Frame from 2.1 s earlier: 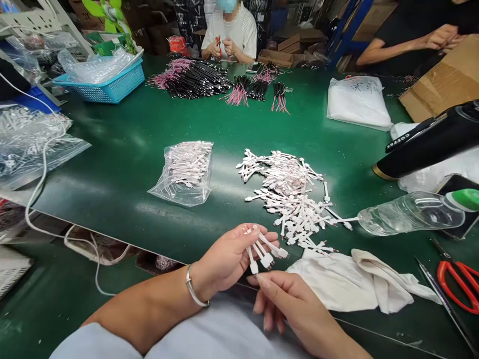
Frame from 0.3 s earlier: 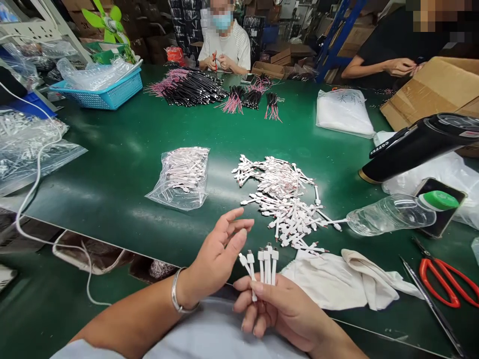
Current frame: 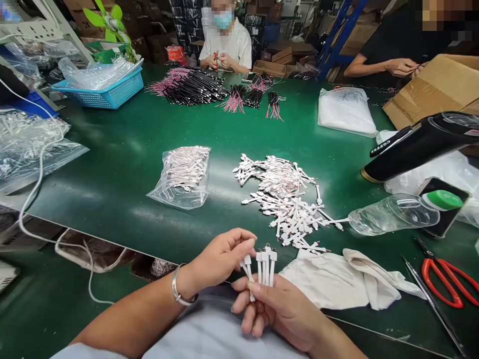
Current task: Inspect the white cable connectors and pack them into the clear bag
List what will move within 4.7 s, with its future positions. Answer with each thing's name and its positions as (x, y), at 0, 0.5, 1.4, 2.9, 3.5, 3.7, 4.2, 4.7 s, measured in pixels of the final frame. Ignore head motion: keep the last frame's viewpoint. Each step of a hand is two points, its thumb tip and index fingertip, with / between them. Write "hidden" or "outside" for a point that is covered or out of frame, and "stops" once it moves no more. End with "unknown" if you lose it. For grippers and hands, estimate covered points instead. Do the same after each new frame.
bunch of white cable connectors: (262, 269) (260, 274) (255, 275) (210, 258) (198, 214) (178, 195) hidden hidden
left hand: (259, 241)/(259, 242) (268, 246)/(265, 249) (238, 215)/(249, 224) (198, 259)/(195, 264) (191, 230)/(198, 223) (162, 214)/(168, 201) (161, 212)/(168, 212) (203, 214)/(208, 208)
right hand: (249, 280)/(234, 289) (246, 287)/(231, 293) (244, 288)/(233, 306) (193, 265)/(207, 278) (191, 215)/(187, 210) (181, 201)/(176, 206) (168, 199)/(171, 193) (231, 256)/(227, 253)

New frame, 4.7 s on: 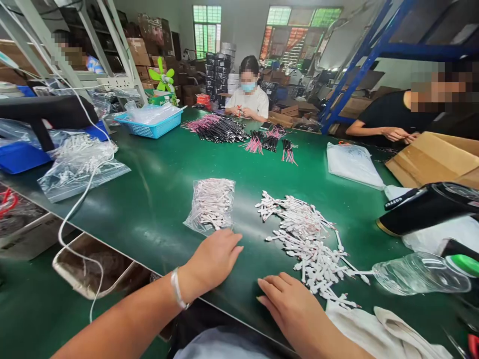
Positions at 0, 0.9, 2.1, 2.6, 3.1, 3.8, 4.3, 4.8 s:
bunch of white cable connectors: hidden (276, 219) (286, 257) (302, 259) (296, 267) (297, 275) (293, 259) (289, 257)
left hand: (239, 246)/(242, 240) (277, 225)/(274, 220) (309, 256)/(306, 259) (312, 267)/(306, 275) (308, 267)/(309, 276) (313, 268)/(302, 269) (311, 255)/(296, 245) (302, 250)/(292, 246)

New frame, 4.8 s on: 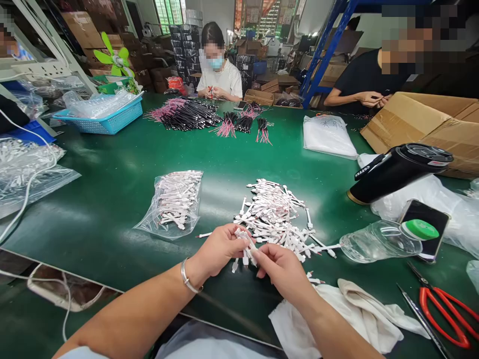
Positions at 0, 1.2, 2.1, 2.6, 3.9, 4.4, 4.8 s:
bunch of white cable connectors: (246, 249) (244, 249) (246, 253) (246, 255) (248, 255) (247, 254) (243, 237)
left hand: (256, 242)/(250, 237) (255, 238)/(247, 237) (257, 244)/(251, 242) (255, 246)/(249, 244) (255, 246)/(250, 250) (255, 244)/(249, 247) (247, 226)/(244, 229)
right hand: (252, 250)/(257, 263) (249, 256)/(248, 254) (256, 240)/(250, 253) (256, 243)/(250, 256) (263, 236)/(254, 258) (278, 229)/(275, 252) (251, 244)/(240, 238)

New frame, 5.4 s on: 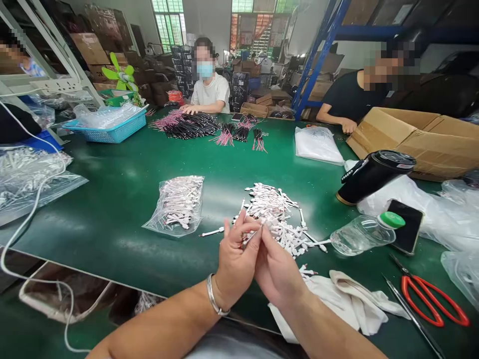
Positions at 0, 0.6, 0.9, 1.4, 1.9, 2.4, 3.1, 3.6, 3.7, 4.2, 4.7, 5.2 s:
bunch of white cable connectors: (254, 231) (255, 234) (255, 240) (258, 241) (256, 241) (253, 241) (254, 242) (255, 244) (255, 244) (249, 248) stops
left hand: (261, 237)/(264, 230) (255, 226)/(248, 236) (251, 226)/(245, 236) (255, 229)/(249, 244) (254, 224)/(247, 239) (253, 221)/(247, 243) (252, 227)/(253, 234) (257, 233)/(249, 242) (257, 232)/(249, 245) (253, 225)/(249, 247) (254, 224)/(246, 243) (254, 226)/(245, 242)
right hand: (265, 223)/(248, 216) (253, 236)/(254, 249) (253, 242)/(248, 253) (253, 245)/(251, 262) (252, 244)/(248, 258) (251, 243)/(249, 258) (256, 241)/(254, 255) (254, 242)/(255, 257) (253, 243)/(253, 257) (252, 246)/(253, 260) stops

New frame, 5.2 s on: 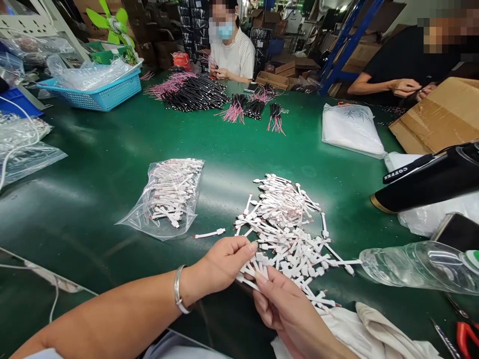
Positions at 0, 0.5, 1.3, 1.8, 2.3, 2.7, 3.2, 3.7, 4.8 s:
bunch of white cable connectors: (254, 271) (250, 268) (247, 282) (253, 290) (250, 288) (234, 324) (228, 338) (237, 306) (233, 326)
left hand: (263, 243)/(247, 261) (239, 219)/(231, 241) (240, 259)/(241, 247) (265, 269)/(255, 271) (256, 257)/(251, 261) (239, 271)/(239, 318) (233, 320)/(232, 320) (223, 304)/(217, 311) (244, 315)/(239, 343)
right hand: (255, 270)/(259, 289) (255, 277)/(246, 282) (252, 286)/(243, 292) (248, 293)/(255, 306) (249, 297)/(248, 303) (258, 323)/(231, 295) (249, 319)/(231, 306) (264, 292)/(245, 273) (250, 301)/(230, 280)

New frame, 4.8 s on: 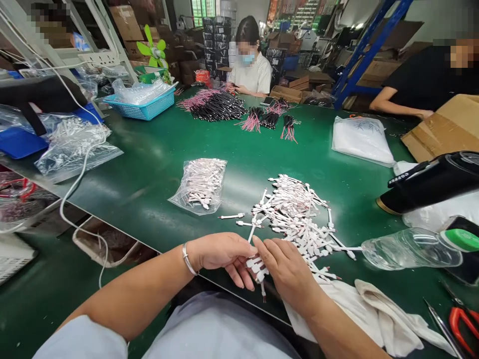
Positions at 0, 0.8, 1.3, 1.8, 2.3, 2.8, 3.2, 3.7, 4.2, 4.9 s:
bunch of white cable connectors: (257, 266) (241, 280) (203, 218) hidden hidden hidden hidden hidden hidden hidden
clear bag of white connectors: (201, 184) (201, 184) (201, 184) (202, 183) (204, 183) (203, 188) (206, 190) (215, 199) stops
left hand: (267, 254)/(262, 276) (247, 268)/(245, 283) (204, 231)/(213, 233) (178, 214)/(185, 215) (183, 219)/(191, 216) (185, 221)/(192, 218) (192, 226)/(198, 224) (212, 237)/(219, 244) (211, 234)/(213, 240) (217, 235)/(206, 245)
right hand: (269, 256)/(254, 240) (248, 250)/(229, 235) (199, 222)/(197, 217) unknown

